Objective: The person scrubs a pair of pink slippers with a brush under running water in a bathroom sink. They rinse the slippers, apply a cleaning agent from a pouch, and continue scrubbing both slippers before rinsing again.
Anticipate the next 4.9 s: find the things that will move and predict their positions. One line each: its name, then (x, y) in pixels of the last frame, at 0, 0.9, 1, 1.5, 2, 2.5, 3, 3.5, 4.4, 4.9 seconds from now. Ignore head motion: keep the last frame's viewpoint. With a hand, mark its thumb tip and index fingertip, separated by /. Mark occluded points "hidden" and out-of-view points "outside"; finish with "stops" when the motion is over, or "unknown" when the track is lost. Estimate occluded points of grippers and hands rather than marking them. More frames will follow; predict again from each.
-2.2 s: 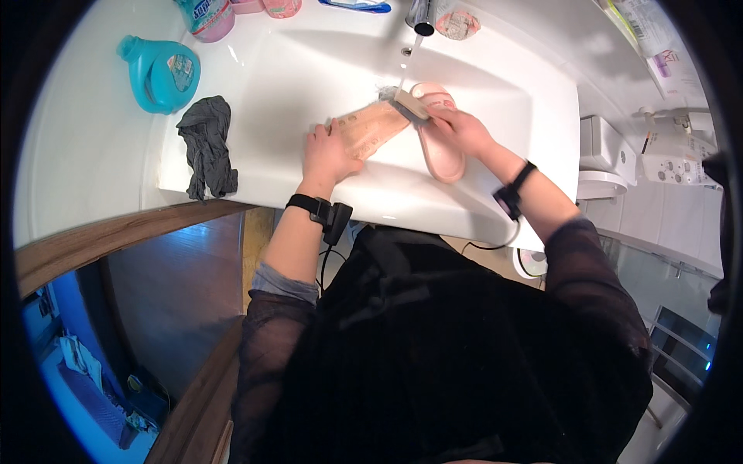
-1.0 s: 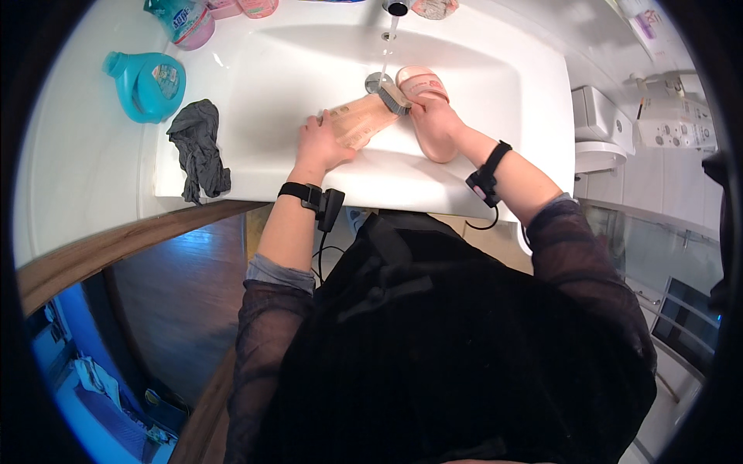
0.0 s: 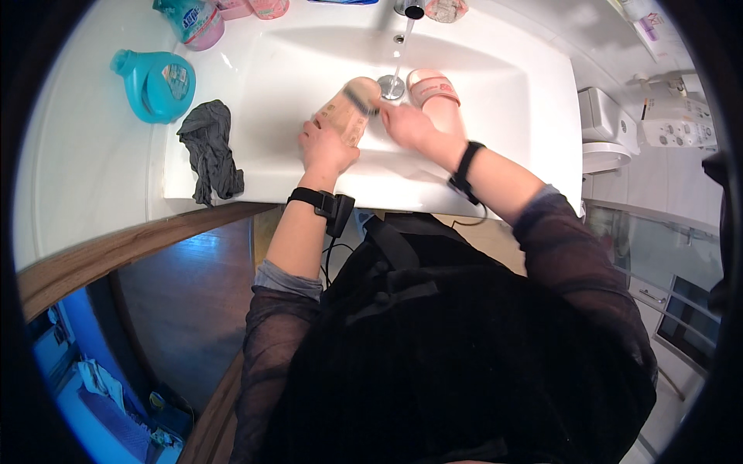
pink slipper: (346, 111) (348, 110) (347, 108) (371, 112) (372, 112) (373, 111) (369, 109) (367, 108) (370, 103) (368, 102)
beige scrub brush: (369, 102) (359, 108) (374, 85) (404, 99) (416, 94) (411, 90) (398, 83) (411, 101) (389, 89) (414, 90)
left hand: (354, 152)/(315, 117) (357, 146)/(318, 108) (355, 144)/(317, 107) (383, 151)/(342, 116) (384, 147)/(338, 118) (384, 149)/(339, 118) (382, 149)/(339, 115) (360, 122)/(326, 104) (353, 122)/(344, 104) (347, 118)/(343, 109)
right hand: (385, 113)/(376, 103) (379, 121)/(368, 109) (384, 96)/(377, 86) (419, 114)/(412, 102) (427, 101)/(424, 95) (423, 96)/(419, 94) (413, 95)/(410, 84) (427, 114)/(422, 101) (404, 103)/(399, 94) (415, 99)/(408, 84)

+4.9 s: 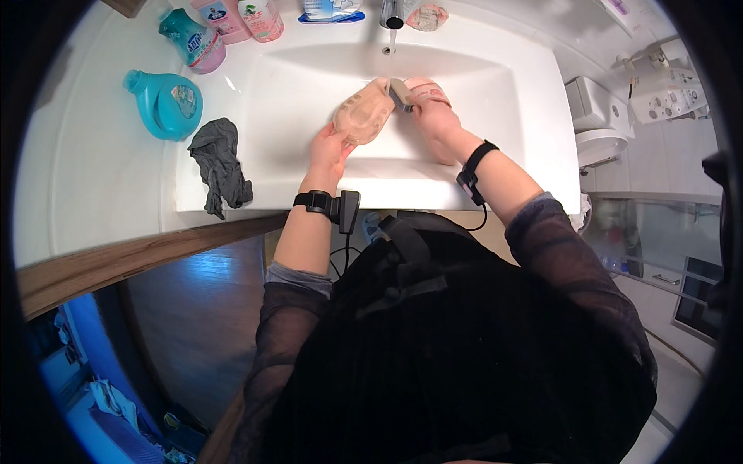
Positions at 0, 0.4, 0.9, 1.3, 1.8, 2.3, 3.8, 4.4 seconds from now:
pink slipper: (365, 113) (365, 112) (370, 111) (352, 112) (338, 121) (349, 115) (360, 117) (360, 120)
beige scrub brush: (405, 97) (401, 102) (446, 129) (459, 128) (460, 135) (458, 136) (463, 133) (454, 136)
left hand: (346, 129)/(342, 122) (345, 130)/(345, 124) (354, 133)/(348, 131) (304, 125)/(312, 116) (292, 119)/(301, 113) (299, 92)/(310, 88) (364, 138)/(354, 122) (349, 115)/(337, 92)
right hand: (407, 105)/(400, 92) (411, 113)/(405, 105) (459, 144)/(458, 134) (469, 148)/(472, 138) (466, 150)/(469, 138) (461, 153)/(466, 140) (464, 155)/(470, 138) (458, 163)/(461, 145)

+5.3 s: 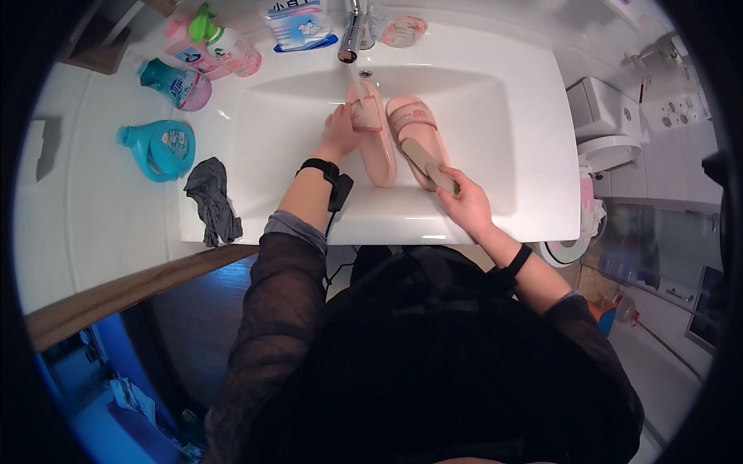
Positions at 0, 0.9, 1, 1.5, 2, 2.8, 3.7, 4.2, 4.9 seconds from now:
pink slipper: (371, 132) (368, 136) (357, 139) (352, 149) (342, 157) stops
white and blue detergent pouch: (298, 23) (298, 23) (298, 23) (298, 23) (298, 23) (298, 23) (258, 25) (323, 145) (376, 189)
small white pouch cap: outside outside outside outside outside outside (215, 13) (304, 114) (354, 136)
left hand: (356, 123)/(354, 103) (351, 132)/(345, 103) (344, 134)/(333, 109) (344, 148)/(332, 120) (335, 165)/(316, 136) (296, 96)/(281, 76) (237, 18)/(240, 19) (313, 124)/(308, 117) (355, 157)/(351, 144)
right hand: (441, 191)/(444, 170) (439, 191)/(442, 170) (439, 191)/(443, 169) (443, 183)/(448, 163) (426, 132)/(427, 112) (401, 88)/(405, 53) (476, 191)/(479, 168) (358, 120)/(361, 93) (354, 151)/(359, 137)

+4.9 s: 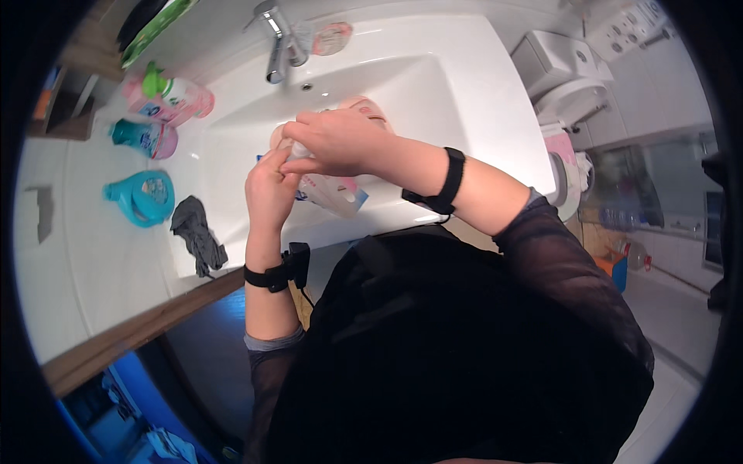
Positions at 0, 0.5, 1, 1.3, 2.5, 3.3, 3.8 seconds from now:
white and blue detergent pouch: (329, 189) (332, 180) (325, 175) (309, 159) (357, 112) (345, 145) (346, 142)
small white pouch cap: (291, 146) (301, 137) (356, 75) (383, 49) (400, 41) stops
left hand: (303, 165)/(297, 154) (312, 158)/(303, 146) (306, 150)/(297, 137) (283, 155)/(274, 148) (281, 143)/(283, 134) (258, 201)/(259, 192) (257, 198)/(260, 188)
right hand: (296, 159)/(299, 146) (313, 148)/(313, 141) (311, 142)/(290, 142) (381, 53)/(380, 41) (387, 117)/(385, 106) (351, 130)/(353, 116) (348, 131)/(353, 120)

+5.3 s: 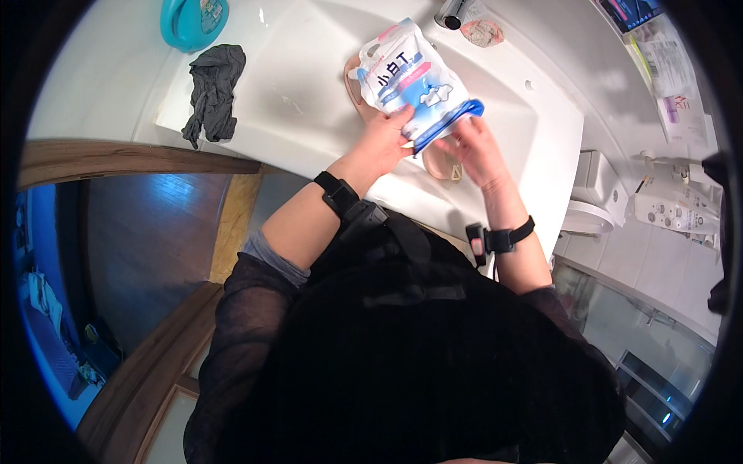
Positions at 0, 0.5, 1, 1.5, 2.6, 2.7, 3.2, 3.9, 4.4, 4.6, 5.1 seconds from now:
beige scrub brush: (452, 165) (452, 165) (452, 165) (452, 165) (452, 165) (452, 165) (452, 165) (452, 165) (454, 145) (450, 153) (429, 131)
white and blue detergent pouch: (413, 85) (447, 91) (451, 100) (427, 105) (423, 79) (426, 73) (443, 103) (539, 154) (525, 156) (522, 157) (511, 153)
left hand: (413, 108)/(412, 103) (394, 95)/(401, 97) (384, 95)/(387, 98) (336, 105)/(341, 104) (321, 104)/(328, 99) (321, 103)/(328, 98) (318, 100)/(326, 96) (428, 139)/(418, 130) (436, 148)/(431, 148) (409, 144)/(405, 149) (381, 128)/(393, 144)
right hand: (454, 110)/(450, 97) (460, 134)/(468, 113) (462, 141)/(470, 125) (442, 141)/(448, 127) (437, 112)/(448, 95) (435, 112)/(446, 95) (459, 136)/(466, 123) (544, 193)/(547, 181) (525, 191)/(532, 184) (523, 190)/(530, 182) (511, 186)/(519, 176)

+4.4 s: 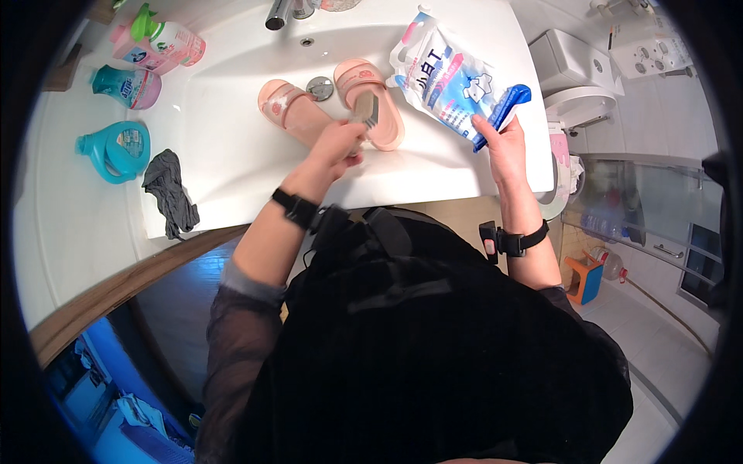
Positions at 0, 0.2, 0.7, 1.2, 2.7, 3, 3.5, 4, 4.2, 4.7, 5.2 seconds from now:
beige scrub brush: (362, 121) (352, 134) (318, 129) (302, 129) (296, 122) (278, 134) (267, 136) (190, 160) (154, 177) (115, 223) (119, 214)
white and blue detergent pouch: (455, 81) (452, 83) (441, 86) (439, 87) (507, 6) outside outside (388, 19) (294, 22) outside outside
left hand: (366, 128)/(364, 129) (332, 142)/(333, 148) (300, 145)/(320, 151) (291, 148)/(314, 150) (279, 162)/(292, 148) (267, 171)/(278, 159) (260, 177)/(273, 163) (212, 192)/(222, 171) (185, 199)/(193, 176) (147, 245)/(150, 221) (149, 237)/(152, 216)
right hand: (475, 117)/(482, 103) (471, 116)/(477, 103) (460, 119)/(465, 104) (459, 118)/(465, 107) (498, 39)/(490, 31) (490, 7)/(488, 6) outside (384, 63)/(376, 59) (306, 75)/(300, 69) (261, 27)/(260, 25) (255, 17)/(251, 14)

